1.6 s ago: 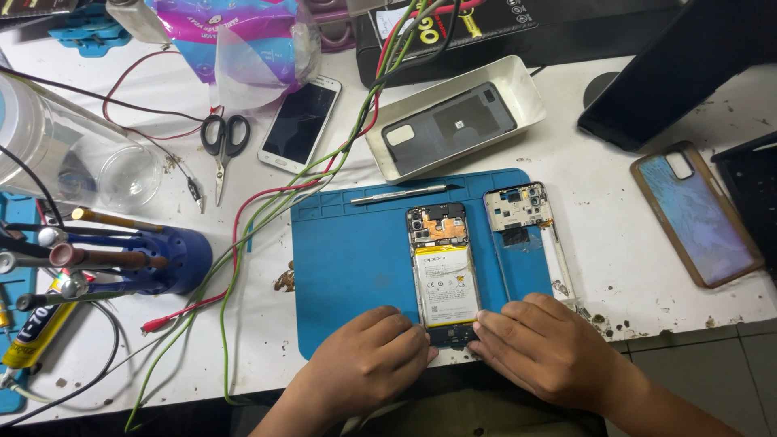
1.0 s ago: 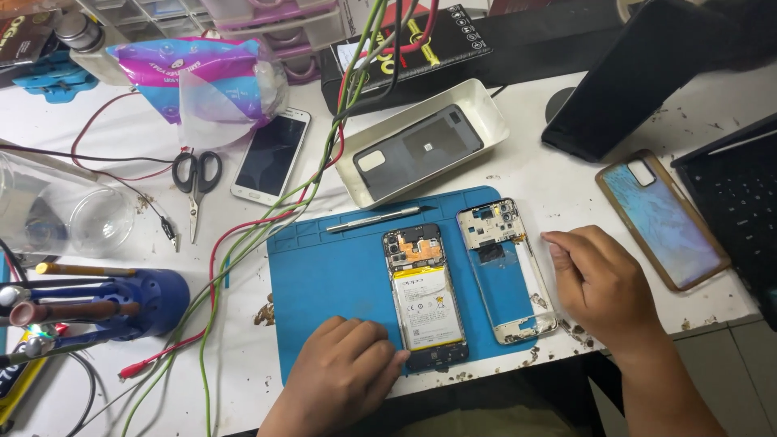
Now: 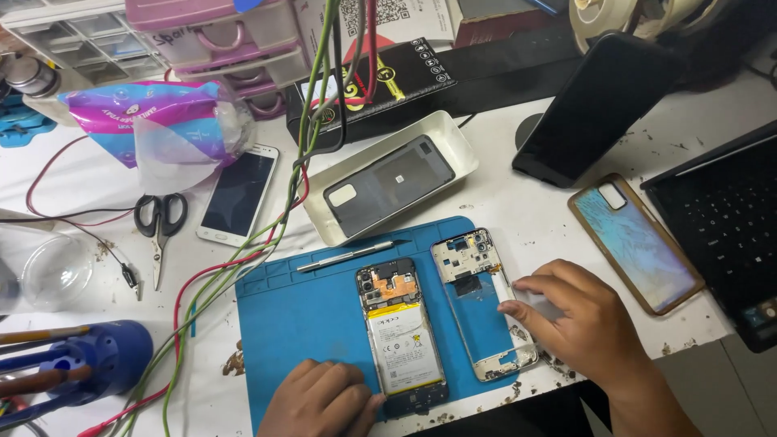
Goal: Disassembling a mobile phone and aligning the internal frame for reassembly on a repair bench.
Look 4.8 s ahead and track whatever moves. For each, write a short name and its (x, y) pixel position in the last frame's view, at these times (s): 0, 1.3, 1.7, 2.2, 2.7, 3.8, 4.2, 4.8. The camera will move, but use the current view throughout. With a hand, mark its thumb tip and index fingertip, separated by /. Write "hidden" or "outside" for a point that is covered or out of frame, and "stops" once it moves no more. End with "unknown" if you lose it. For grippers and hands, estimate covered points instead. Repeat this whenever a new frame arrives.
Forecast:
phone midframe with purple edge: (484, 305) (404, 267) (415, 281) (420, 287) (422, 288) (407, 298) (412, 302) (416, 299)
left hand: (385, 401)/(369, 401) (435, 345)/(432, 327) (447, 371)/(445, 352) (451, 385)/(450, 364) (452, 384)/(449, 367) (440, 383)/(438, 371) (446, 391)/(444, 373) (446, 386)/(445, 370)
right hand: (503, 316)/(516, 285) (465, 343)/(473, 326) (563, 270)/(542, 253) (533, 273)/(523, 253) (576, 226)/(562, 212) (611, 363)/(599, 353) (683, 417)/(647, 396) (508, 298)/(498, 276)

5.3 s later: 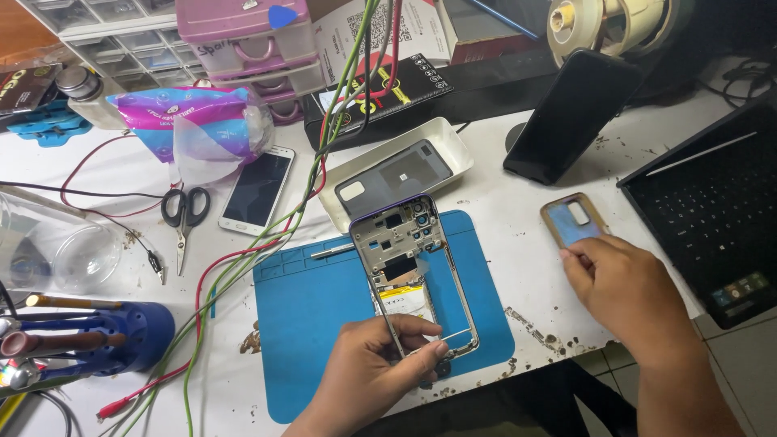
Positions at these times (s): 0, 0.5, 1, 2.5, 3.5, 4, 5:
phone midframe with purple edge: (414, 280) (419, 280) (426, 275) (478, 321) (480, 326) stops
blue phone case with brown rim: (584, 237) (541, 231) (550, 245) stops
left hand: (442, 348)/(440, 338) (444, 348)/(443, 338) (447, 344)/(434, 308) (465, 330)/(485, 341) (481, 346)/(490, 344) (471, 337)/(489, 345) (464, 337)/(488, 351)
right hand: (569, 258)/(576, 262) (507, 252)/(526, 232) (448, 363)/(443, 245) (533, 375)/(445, 318) (539, 383)/(434, 301) (541, 380)/(436, 310) (544, 381)/(437, 319)

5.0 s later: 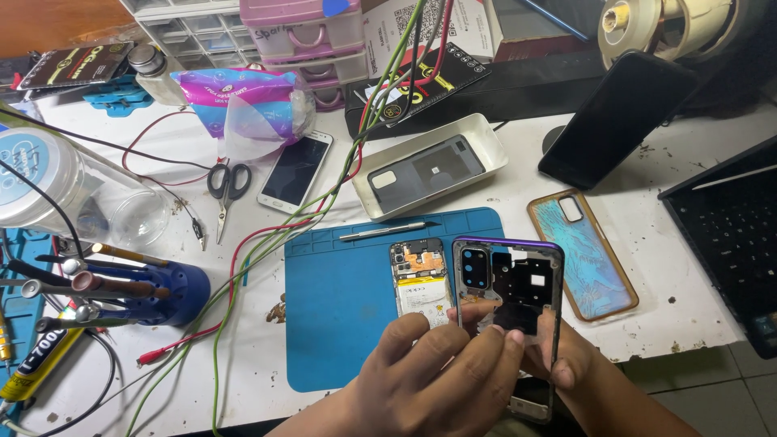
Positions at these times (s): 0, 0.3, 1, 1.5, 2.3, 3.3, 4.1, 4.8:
phone midframe with purple edge: (505, 325) (507, 323) (503, 263) (511, 264) stops
small clear plastic tub of supplies: hidden hidden hidden hidden hidden outside (459, 279) (322, 345)
left hand: (490, 321)/(513, 337) (506, 358)/(515, 350) (374, 287)/(366, 292) (375, 291)/(364, 297) (380, 290)/(369, 295) (400, 304)/(380, 303) (356, 385)/(343, 384) (319, 328)/(316, 342)
right hand: (567, 376)/(461, 308) (567, 371)/(466, 300) (483, 304)/(527, 240) (468, 364)/(473, 349) (459, 369)/(461, 357) outside (513, 371)/(494, 342) (364, 402)/(362, 395)

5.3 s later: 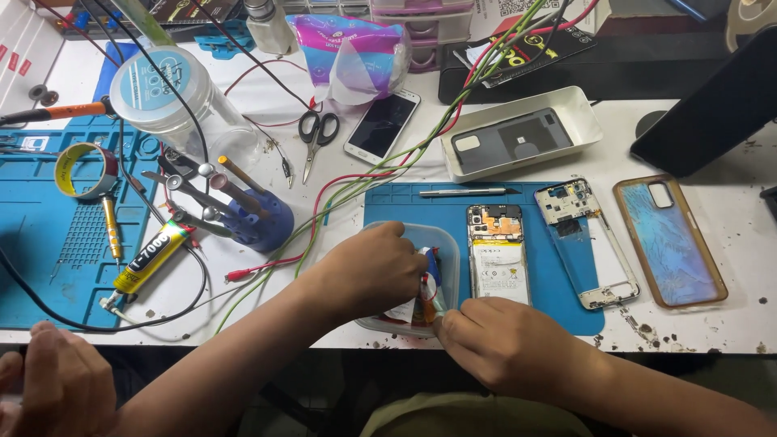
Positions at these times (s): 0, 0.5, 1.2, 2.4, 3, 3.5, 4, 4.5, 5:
left hand: (406, 277)/(390, 286) (404, 269)/(402, 275) (137, 330)/(161, 329) (161, 355)/(161, 335) (410, 258)/(404, 268) (421, 274)/(405, 289) (376, 304)/(370, 313) (344, 310)/(354, 311) (289, 304)/(280, 309)

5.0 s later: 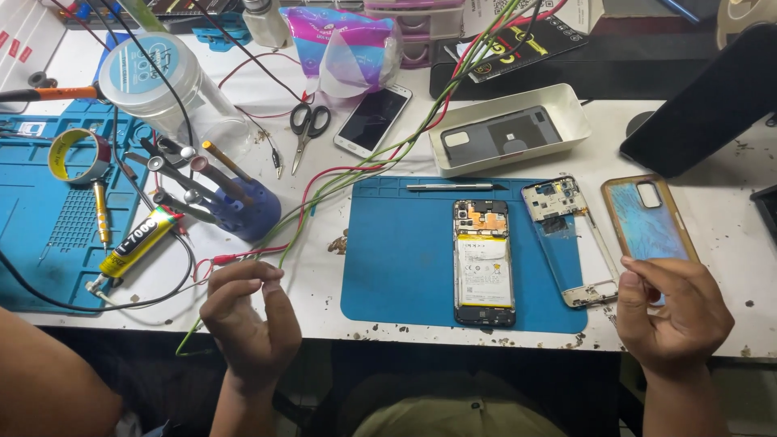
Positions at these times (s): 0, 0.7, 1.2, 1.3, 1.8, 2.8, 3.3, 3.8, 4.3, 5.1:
phone midframe with purple edge: (571, 242) (568, 238) (577, 240) (581, 243) (517, 248) (505, 256) (512, 244) (515, 238) (518, 210) (511, 230)
left hand: (269, 284)/(257, 285) (378, 273)/(380, 274) (452, 197)/(454, 196) (459, 181)/(460, 180) (464, 195)/(476, 177) (460, 203)/(472, 175) (465, 215)/(476, 178) (451, 225)/(482, 219) (457, 209)/(477, 194) (455, 225)/(468, 212)
right hand: (631, 275)/(634, 262) (553, 309)/(571, 276) (568, 288)/(578, 280) (584, 285)/(596, 280) (583, 290)/(568, 299) (533, 287)/(531, 247) (550, 269)/(548, 228) (557, 242)/(556, 224) (564, 208)/(554, 202) (492, 243)/(484, 214)

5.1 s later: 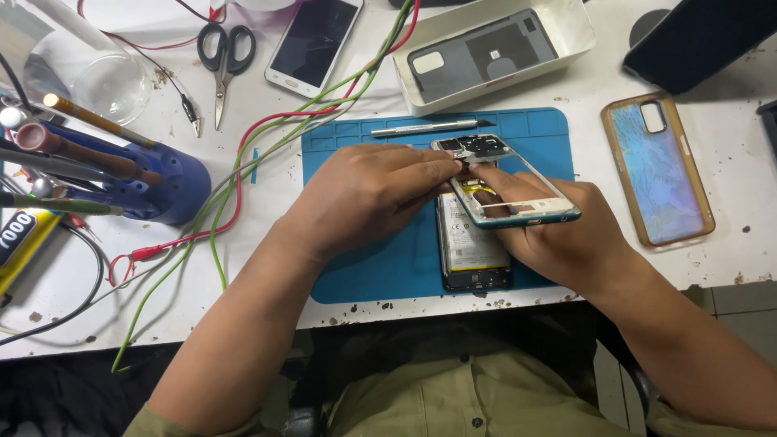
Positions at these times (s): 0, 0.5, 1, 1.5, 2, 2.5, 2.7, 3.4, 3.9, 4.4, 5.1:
phone midframe with purple edge: (504, 181) (491, 201) (499, 192) (495, 196) (499, 196) (514, 175) (513, 171) (511, 186) (491, 205) (484, 203) (479, 206)
left hand: (440, 187)/(458, 169) (429, 203)/(450, 194) (456, 220)/(454, 192) (440, 196)/(453, 162) (428, 188)/(437, 181) (434, 166)/(446, 161) (430, 164)/(449, 156) (418, 173)/(452, 168) (426, 187)/(443, 194) (455, 196)/(452, 137) (446, 189)/(455, 148)
right hand: (484, 201)/(475, 166) (499, 227)/(475, 187) (498, 217)/(498, 196) (493, 204)/(475, 175) (483, 206)/(461, 185) (489, 189)/(472, 155) (498, 186)/(463, 152) (488, 188)/(480, 164) (508, 200)/(476, 185) (504, 204)/(488, 197) (497, 196)/(514, 200)

